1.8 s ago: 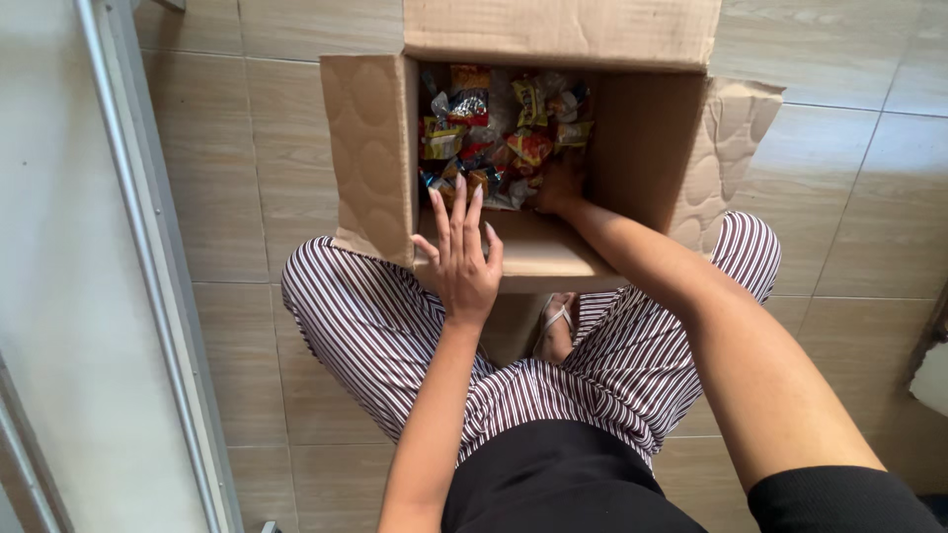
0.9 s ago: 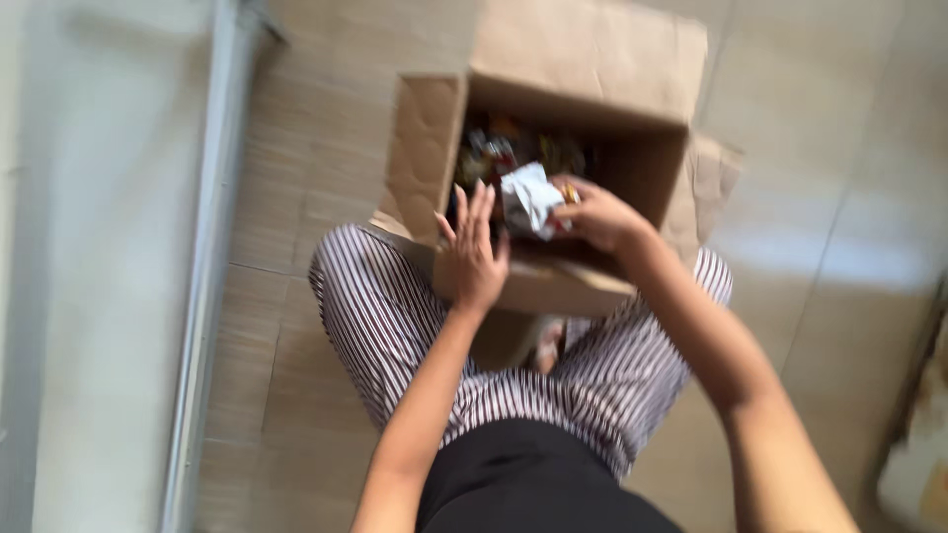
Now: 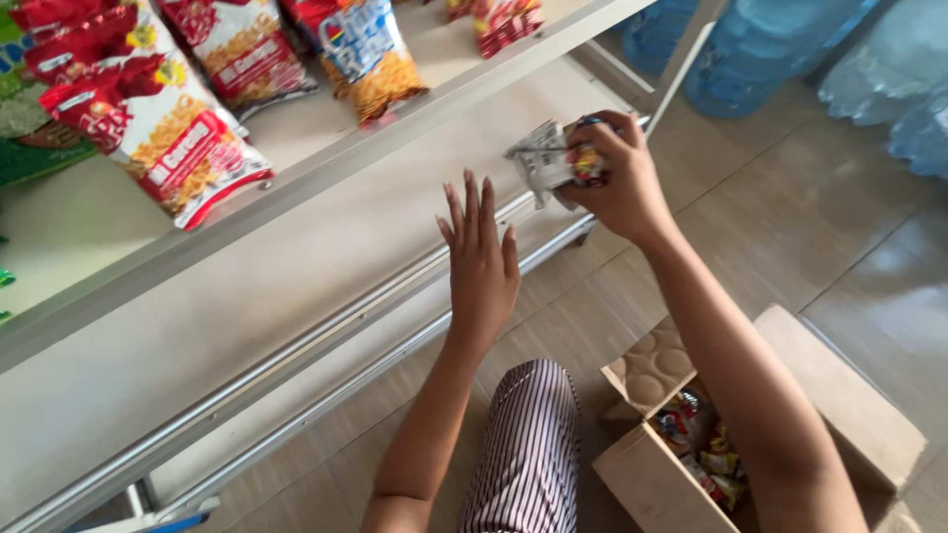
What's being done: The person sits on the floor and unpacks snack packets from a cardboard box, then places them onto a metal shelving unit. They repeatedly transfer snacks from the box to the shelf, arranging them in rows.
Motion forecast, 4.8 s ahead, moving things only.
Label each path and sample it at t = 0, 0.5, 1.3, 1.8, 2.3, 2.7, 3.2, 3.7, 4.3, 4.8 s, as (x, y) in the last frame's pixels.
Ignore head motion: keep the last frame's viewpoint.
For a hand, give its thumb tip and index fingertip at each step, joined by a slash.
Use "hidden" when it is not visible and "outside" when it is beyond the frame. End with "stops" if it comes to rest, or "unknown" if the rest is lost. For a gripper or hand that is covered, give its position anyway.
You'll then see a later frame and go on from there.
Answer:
bunch of white and silver snack packets: (560, 160) (461, 192) hidden hidden hidden hidden hidden hidden hidden (467, 209)
bunch of red, white and yellow snack packets: hidden hidden hidden hidden hidden hidden (718, 507) (705, 505) (729, 509) (820, 521)
left hand: (512, 227)/(486, 179) (517, 254)/(466, 214) (752, 526)/(750, 455) outside/(736, 477) outside/(739, 486) outside/(741, 488) outside/(743, 486) outside/(750, 496) outside/(758, 499) outside/(767, 458)
right hand: (563, 197)/(572, 144) (489, 204)/(475, 141) outside (714, 526)/(744, 496) (727, 513)/(726, 502) (752, 505)/(767, 472) (706, 525)/(735, 483) outside/(720, 495) outside/(733, 498) outside/(837, 499)

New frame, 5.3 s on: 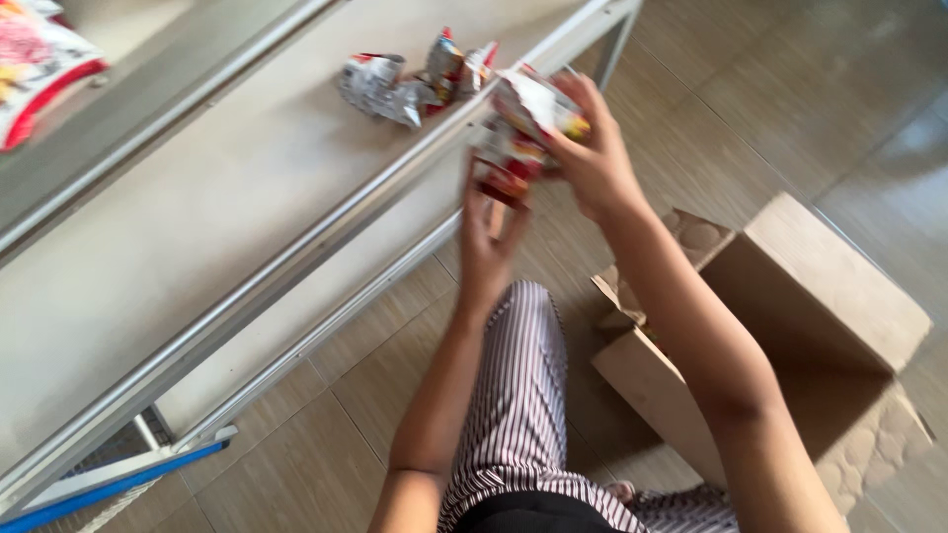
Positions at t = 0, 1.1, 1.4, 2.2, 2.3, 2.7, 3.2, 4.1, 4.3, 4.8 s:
bunch of red, white and yellow snack packets: (526, 133) (344, 87) (344, 87) (344, 87) (344, 87) (344, 87) (344, 87) (344, 87) (344, 87) hidden
bunch of orange, red and blue snack packets: hidden hidden (658, 305) (642, 307) (636, 305) (620, 319) (658, 314) (287, 121) (284, 113) (284, 113)
left hand: (529, 207)/(471, 154) (616, 262)/(611, 215) (631, 310)/(651, 271) (627, 331)/(638, 292) (628, 335)/(638, 294) (634, 333)/(644, 289) (634, 325)/(652, 281) (326, 206)/(259, 177) (331, 183)/(263, 150) (537, 264)/(511, 217)
right hand: (544, 124)/(561, 73) (684, 269)/(676, 255) (727, 354)/(716, 344) (617, 339)/(668, 291) (606, 336)/(660, 291) (608, 337)/(629, 302) (665, 331)/(678, 304) (307, 147)/(286, 91) (330, 138)/(306, 63) (617, 279)/(618, 256)

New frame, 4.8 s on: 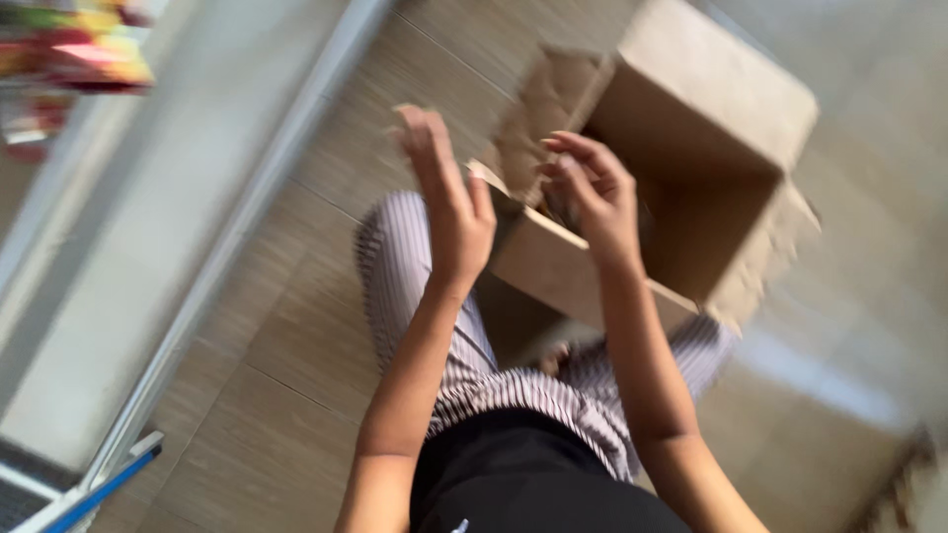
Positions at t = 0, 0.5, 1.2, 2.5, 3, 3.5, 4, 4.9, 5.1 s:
small bunch of red and orange snack packets: hidden (577, 187) (568, 195) (46, 132) outside hidden hidden hidden hidden
red and blue snack packet: hidden (614, 128) (614, 128) hidden hidden (563, 190) (589, 200) (383, 236) (383, 236)
left hand: (473, 167)/(428, 116) (537, 215)/(545, 165) (539, 229)/(549, 174) (169, 208)/(39, 197) (391, 200)/(341, 153) (511, 250)/(526, 195) (500, 244)/(515, 190) (280, 301)/(242, 266) (342, 265)/(322, 228)
right hand: (564, 163)/(560, 137) (634, 206)/(630, 191) (566, 214)/(574, 175) (109, 51)/outside (473, 173)/(467, 141) (576, 216)/(577, 194) (604, 214)/(601, 204) (378, 249)/(393, 233) (431, 290)/(427, 272)

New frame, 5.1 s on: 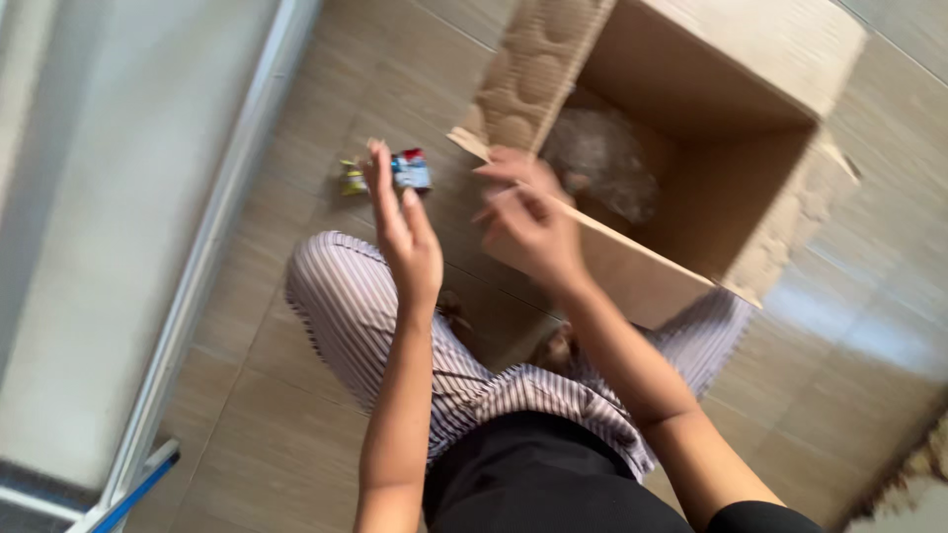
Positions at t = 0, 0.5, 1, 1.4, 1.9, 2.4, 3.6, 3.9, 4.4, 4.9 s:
torn yellow and red wrapper: hidden hidden (630, 194) (638, 165) (725, 172) (721, 208) (763, 178) (754, 171) (774, 179) (802, 192)
clear plastic bag: (600, 163) (600, 163) (600, 163) (624, 139) (666, 194) (672, 135) (701, 164) (695, 187) (700, 192) (741, 204)
left hand: (410, 191)/(383, 150) (552, 195)/(564, 134) (552, 183)/(571, 128) (567, 169)/(570, 125) (662, 189)/(670, 168) (665, 146)/(661, 82) (708, 150)/(696, 90) (717, 171)/(707, 126) (687, 141)/(709, 115) (724, 191)/(728, 159)
right hand: (504, 209)/(496, 189) (554, 107)/(567, 86) (618, 170)/(629, 166) (651, 164)/(655, 149) (747, 183)/(728, 179) (724, 209)/(770, 184) (787, 197)/(805, 174) (712, 187)/(772, 156) (754, 205)/(782, 170) (789, 223)/(810, 187)

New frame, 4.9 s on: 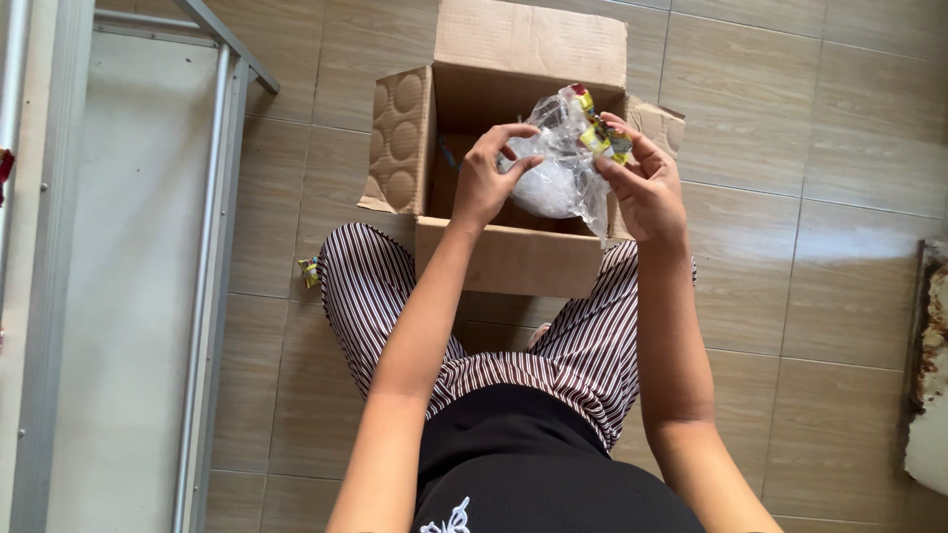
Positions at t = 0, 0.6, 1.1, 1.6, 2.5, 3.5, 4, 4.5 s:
torn yellow and red wrapper: (601, 133) (611, 115) (571, 149) (557, 151) (530, 138) (541, 133) hidden hidden
clear plastic bag: (560, 166) (538, 164) (525, 175) (526, 164) (513, 144) (539, 175) (535, 175) (525, 169)
left hand: (543, 162)/(532, 135) (537, 169)/(543, 162) (539, 179)/(552, 160) (531, 157)/(531, 147) (502, 133)/(495, 129) (504, 199)/(489, 159) (483, 158)/(480, 154) (473, 156)/(471, 161)
right hand: (604, 163)/(608, 125) (644, 116)/(640, 96) (584, 164)/(571, 163) (581, 134)/(573, 104) (565, 169)/(638, 70) (591, 68)/(595, 53) (570, 206)/(565, 190) (554, 206)/(541, 172)

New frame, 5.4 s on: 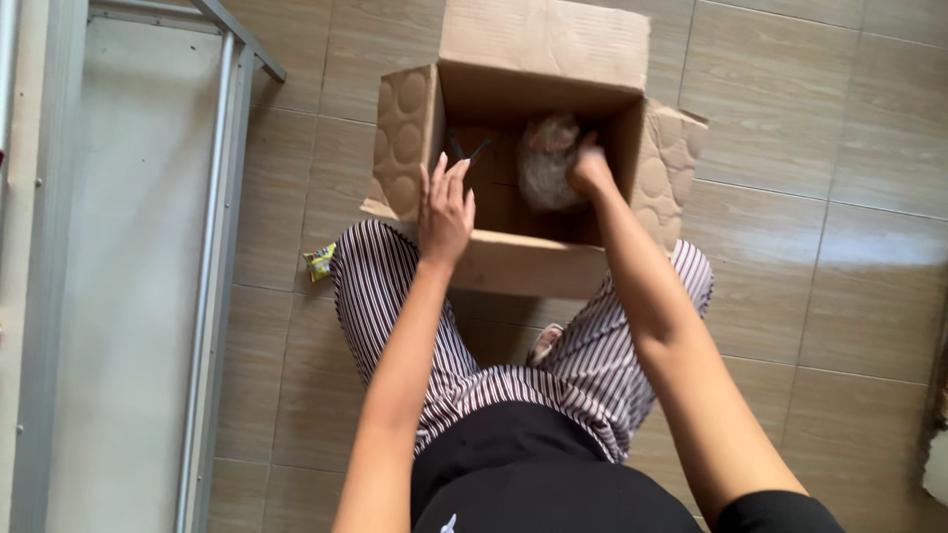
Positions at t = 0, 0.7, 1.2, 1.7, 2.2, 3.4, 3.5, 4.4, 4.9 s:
cardboard box: (536, 148) (536, 148) (536, 148) (536, 148) (506, 185) (510, 145) (511, 148) (486, 138) (445, 141)
clear plastic bag: (551, 163) (540, 169) (544, 183) (508, 214) (508, 214) hidden hidden hidden hidden
left hand: (472, 190)/(463, 157) (473, 199)/(467, 172) (473, 195)/(469, 168) (461, 210)/(446, 187) (325, 245)/(340, 210) (418, 204)/(372, 181) (416, 200)/(370, 178) (385, 198)/(369, 191) (322, 259)/(309, 246)
right hand: (572, 170)/(594, 133) (528, 184)/(550, 136) (538, 201)/(551, 151) (618, 211)/(623, 197) (713, 228)/(683, 218) (661, 36)/(638, 50) (682, 27)/(633, 40) (535, 234)/(533, 150) (493, 238)/(496, 154)

